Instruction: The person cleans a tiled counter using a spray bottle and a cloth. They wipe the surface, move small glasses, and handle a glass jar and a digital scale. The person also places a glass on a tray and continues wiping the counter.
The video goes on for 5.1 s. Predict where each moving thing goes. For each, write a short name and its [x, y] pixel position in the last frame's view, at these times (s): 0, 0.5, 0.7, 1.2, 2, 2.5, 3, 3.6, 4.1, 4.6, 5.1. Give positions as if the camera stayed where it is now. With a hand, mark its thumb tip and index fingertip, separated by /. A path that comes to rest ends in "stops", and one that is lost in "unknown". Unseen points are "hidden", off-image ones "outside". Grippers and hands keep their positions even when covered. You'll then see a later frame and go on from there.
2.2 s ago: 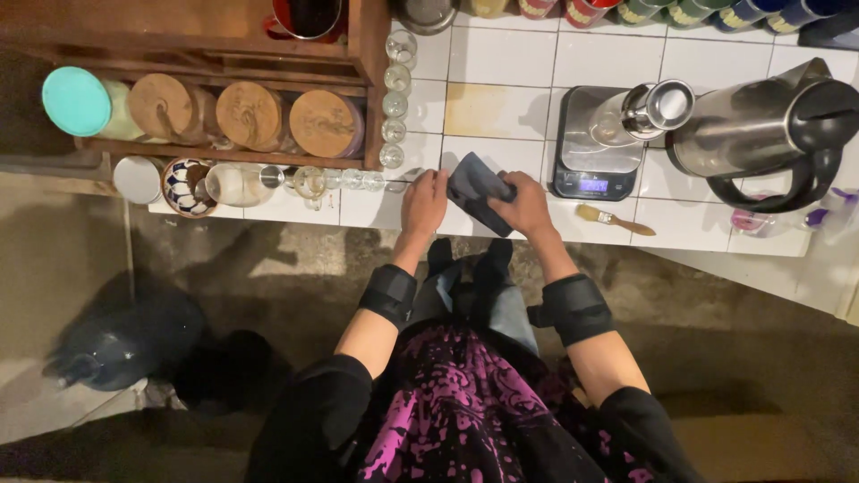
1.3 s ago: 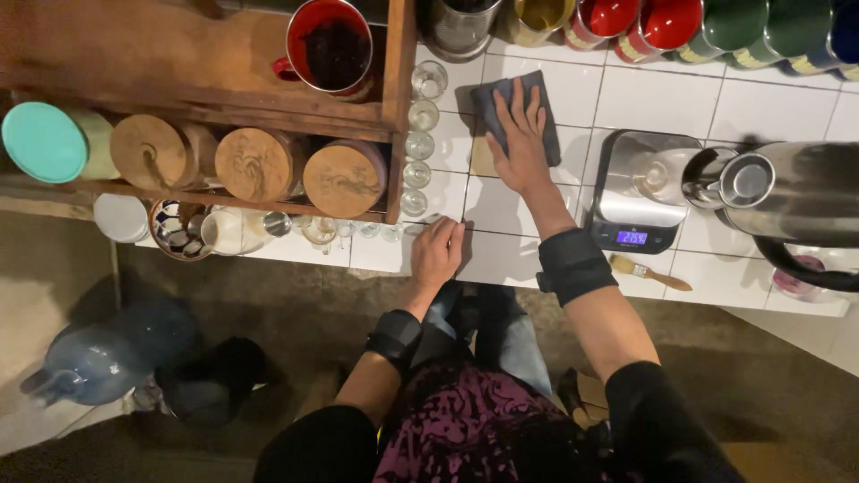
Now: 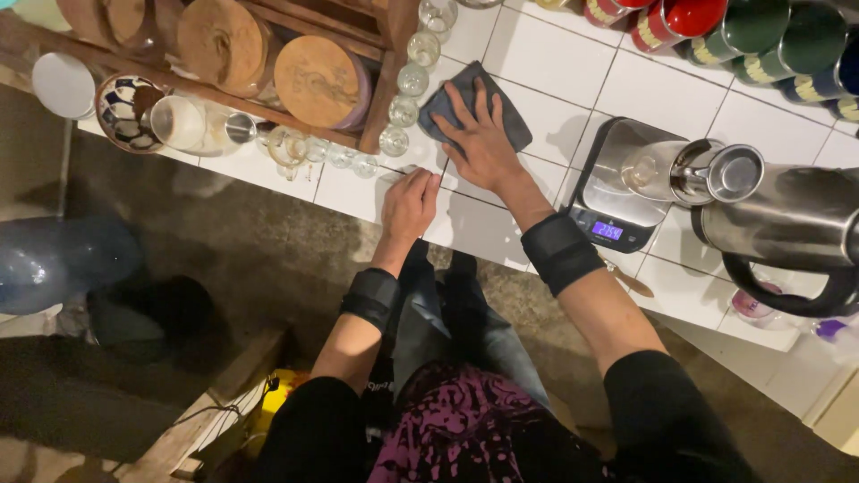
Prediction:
dark gray cloth: [474, 113] [481, 141] [491, 171] [519, 161] [496, 152] [503, 174] [501, 174] [515, 171] [516, 174] [523, 180] [504, 172]
small clear stemmed glass: [403, 111] [403, 111] [403, 111] [403, 111] [403, 111] [398, 106] [424, 118] [491, 174] [499, 96] [526, 76] [524, 76]
left hand: [437, 177]/[430, 184] [430, 178]/[426, 186] [429, 177]/[427, 186] [431, 177]/[425, 185] [430, 163]/[427, 155] [399, 127]/[401, 131] [422, 136]/[423, 129] [474, 200]/[485, 179] [495, 113]/[495, 112] [520, 95]/[521, 84] [418, 157]/[394, 137]
right hand: [445, 149]/[434, 119] [465, 180]/[440, 158] [477, 211]/[452, 189] [483, 175]/[512, 129] [466, 181]/[469, 135] [475, 202]/[479, 158] [476, 204]/[485, 156] [475, 204]/[508, 144] [474, 203]/[500, 152] [476, 201]/[500, 152] [476, 200]/[492, 149]

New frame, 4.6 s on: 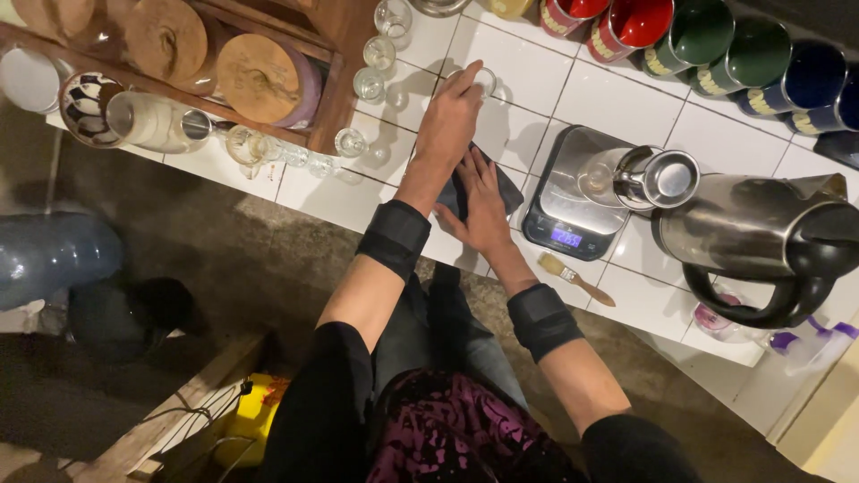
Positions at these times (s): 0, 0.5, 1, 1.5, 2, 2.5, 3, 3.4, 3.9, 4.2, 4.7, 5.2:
dark gray cloth: [481, 188] [463, 180] [457, 169] [398, 142] [387, 140] [422, 193] [404, 178] [406, 169] [396, 139] [394, 163] [441, 191] [425, 197]
small clear stemmed glass: [350, 142] [349, 143] [349, 176] [322, 203] [318, 220] [319, 229] [312, 231] [306, 231] [304, 230] [303, 229] [301, 233] [329, 218]
left hand: [478, 105]/[479, 94] [375, 162]/[352, 141] [364, 190]/[362, 185] [334, 216]/[331, 205] [334, 235]/[329, 226] [333, 239]/[330, 231] [326, 242]/[322, 233] [317, 243]/[314, 235] [316, 244]/[314, 236] [317, 244]/[312, 234] [316, 247]/[312, 238] [341, 232]/[336, 223]
right hand: [434, 207]/[458, 159] [437, 207]/[450, 156] [447, 195]/[437, 153] [387, 163]/[377, 133] [377, 173]/[360, 134] [413, 225]/[398, 179] [405, 220]/[372, 174] [406, 209]/[374, 167] [391, 177]/[361, 138] [401, 199]/[356, 166] [435, 220]/[420, 169] [424, 234]/[393, 190]

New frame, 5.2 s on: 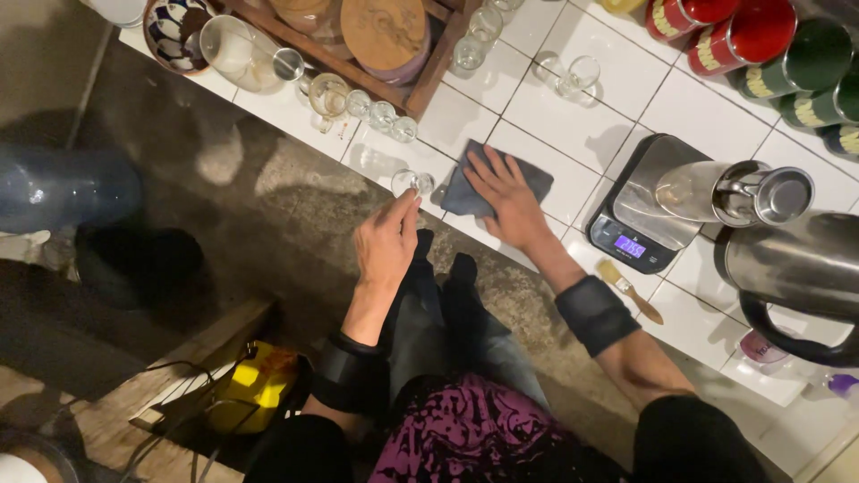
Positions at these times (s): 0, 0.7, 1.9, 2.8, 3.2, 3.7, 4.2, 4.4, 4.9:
dark gray cloth: [497, 181] [527, 98] [526, 182] [560, 165] [582, 137] [489, 234] [554, 181] [546, 173] [502, 130]
small clear stemmed glass: [411, 184] [401, 188] [394, 220] [401, 203] [405, 207] [391, 215] [392, 222] [389, 220] [379, 211]
left hand: [415, 201]/[413, 191] [404, 205]/[402, 194] [397, 236]/[394, 225] [404, 218]/[403, 208] [408, 219]/[406, 211] [394, 231]/[392, 224] [395, 232]/[392, 224] [391, 232]/[389, 223] [382, 222]/[381, 215]
right hand: [487, 219]/[466, 169] [516, 117]/[523, 65] [543, 187]/[561, 165] [555, 177]/[568, 159] [555, 143]/[601, 109] [487, 260]/[483, 234] [555, 192]/[577, 166] [531, 189]/[554, 162] [502, 148]/[498, 123]

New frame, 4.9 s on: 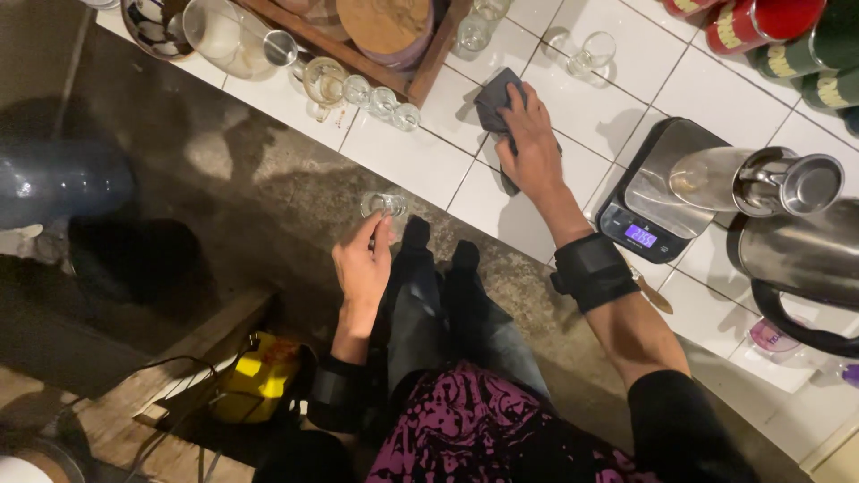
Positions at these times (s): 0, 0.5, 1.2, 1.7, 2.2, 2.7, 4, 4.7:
dark gray cloth: [507, 118] [487, 109] [468, 117] [476, 256] [519, 187] [524, 201] stops
small clear stemmed glass: [595, 52] [595, 52] [595, 52] [595, 52] [595, 52] [595, 52] [474, 69] [459, 63]
small clear stemmed glass: [381, 207] [370, 199] [365, 205] [370, 219] [444, 163] [450, 115] [447, 101] [443, 91]
left hand: [385, 219]/[384, 211] [374, 214]/[373, 204] [368, 215]/[365, 205] [375, 234]/[373, 223] [453, 181]/[448, 170] [463, 133]/[459, 121] [469, 136]/[451, 106] [469, 132]/[440, 97]
right hand: [508, 139]/[504, 112] [493, 124]/[484, 105] [461, 147]/[450, 113] [472, 262]/[458, 258] [523, 225]/[530, 185] [584, 84]/[634, 51] [472, 93]/[480, 59] [491, 83]/[484, 77]

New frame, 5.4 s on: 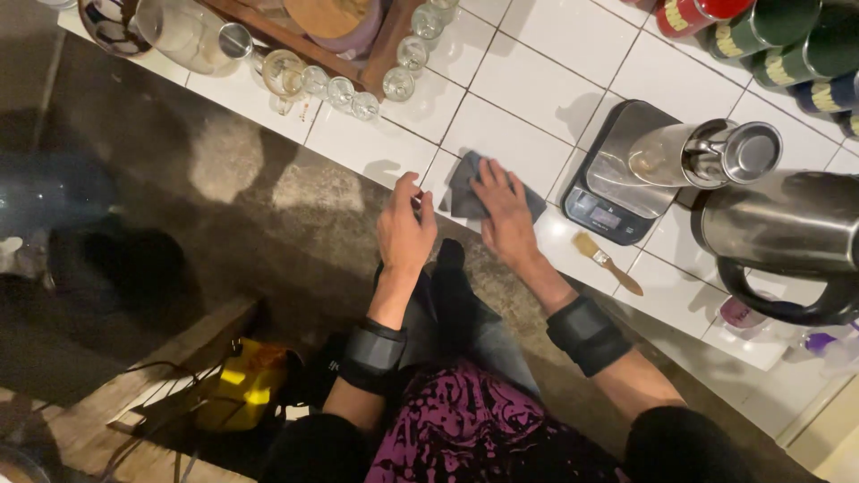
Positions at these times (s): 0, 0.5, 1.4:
dark gray cloth: [489, 190] [527, 148] [466, 215]
left hand: [429, 193]/[415, 172] [390, 211]/[380, 196] [446, 224]/[433, 204]
right hand: [492, 215]/[476, 179] [535, 172]/[532, 132] [475, 221]/[468, 216]

